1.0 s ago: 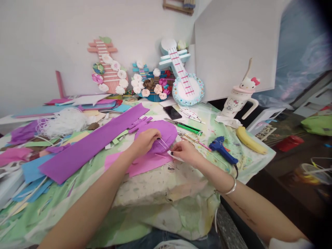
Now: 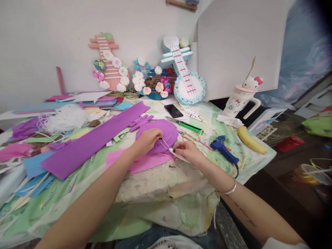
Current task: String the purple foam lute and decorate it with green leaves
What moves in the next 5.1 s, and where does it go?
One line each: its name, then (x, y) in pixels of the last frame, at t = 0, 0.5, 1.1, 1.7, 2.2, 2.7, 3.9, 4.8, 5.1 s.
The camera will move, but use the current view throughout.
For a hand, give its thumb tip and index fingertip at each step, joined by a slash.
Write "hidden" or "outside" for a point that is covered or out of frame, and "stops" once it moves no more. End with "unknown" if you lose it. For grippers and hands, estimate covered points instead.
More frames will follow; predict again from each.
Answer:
blue hot glue gun: (223, 147) (223, 147) (223, 147) (220, 145) (247, 141) (242, 123) (181, 130) (179, 130) (178, 130)
white glue stick: (178, 156) (183, 147) (209, 129) (209, 129) (209, 129) (209, 129) hidden hidden hidden
right hand: (174, 153)/(173, 151) (180, 144)/(180, 141) (221, 126)/(219, 127) (219, 150)/(225, 150) (244, 149)/(247, 146) (239, 124)/(238, 132) (183, 134)/(186, 139) stops

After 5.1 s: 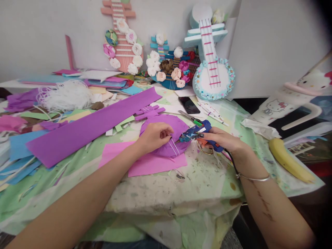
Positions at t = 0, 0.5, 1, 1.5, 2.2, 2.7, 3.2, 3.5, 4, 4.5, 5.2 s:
right hand: (199, 136)/(202, 142) (196, 133)/(200, 142) (195, 132)/(197, 142) (194, 132)/(197, 142) (195, 133)/(198, 144) (195, 133)/(200, 144) (197, 133)/(200, 141) (197, 133)/(200, 141) (196, 134)/(198, 143) (199, 134)/(200, 141) (196, 133)/(195, 142)

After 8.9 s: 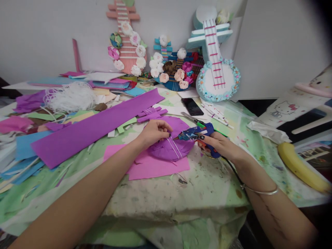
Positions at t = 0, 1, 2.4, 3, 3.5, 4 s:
blue hot glue gun: (200, 135) (200, 135) (248, 155) (247, 157) (255, 165) (255, 165)
right hand: (200, 137)/(203, 148) (200, 137)/(202, 148) (249, 163)/(255, 158) (249, 163)/(257, 148) (193, 132)/(194, 130) (176, 142)/(187, 139)

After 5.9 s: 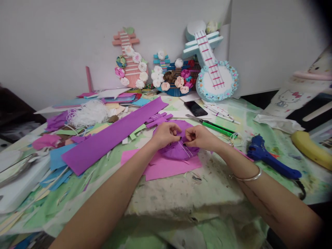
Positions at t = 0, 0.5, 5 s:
purple foam lute: (175, 140) (175, 140) (162, 115)
left hand: (179, 138)/(181, 134) (180, 138)/(181, 133) (139, 108)/(146, 108)
right hand: (186, 144)/(192, 141) (188, 133)/(190, 131) (191, 119)/(192, 117)

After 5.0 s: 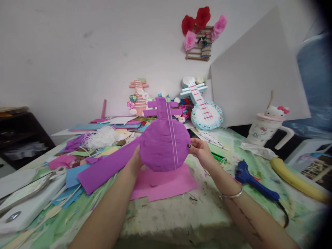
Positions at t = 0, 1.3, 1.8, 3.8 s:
purple foam lute: (164, 142) (173, 142) (167, 155) (171, 187)
left hand: (147, 135)/(152, 136) (166, 144)/(161, 136) (156, 153)/(152, 148) (208, 136)/(206, 126)
right hand: (186, 146)/(187, 144) (182, 147)/(191, 138) (230, 137)/(225, 132) (219, 56)/(229, 53)

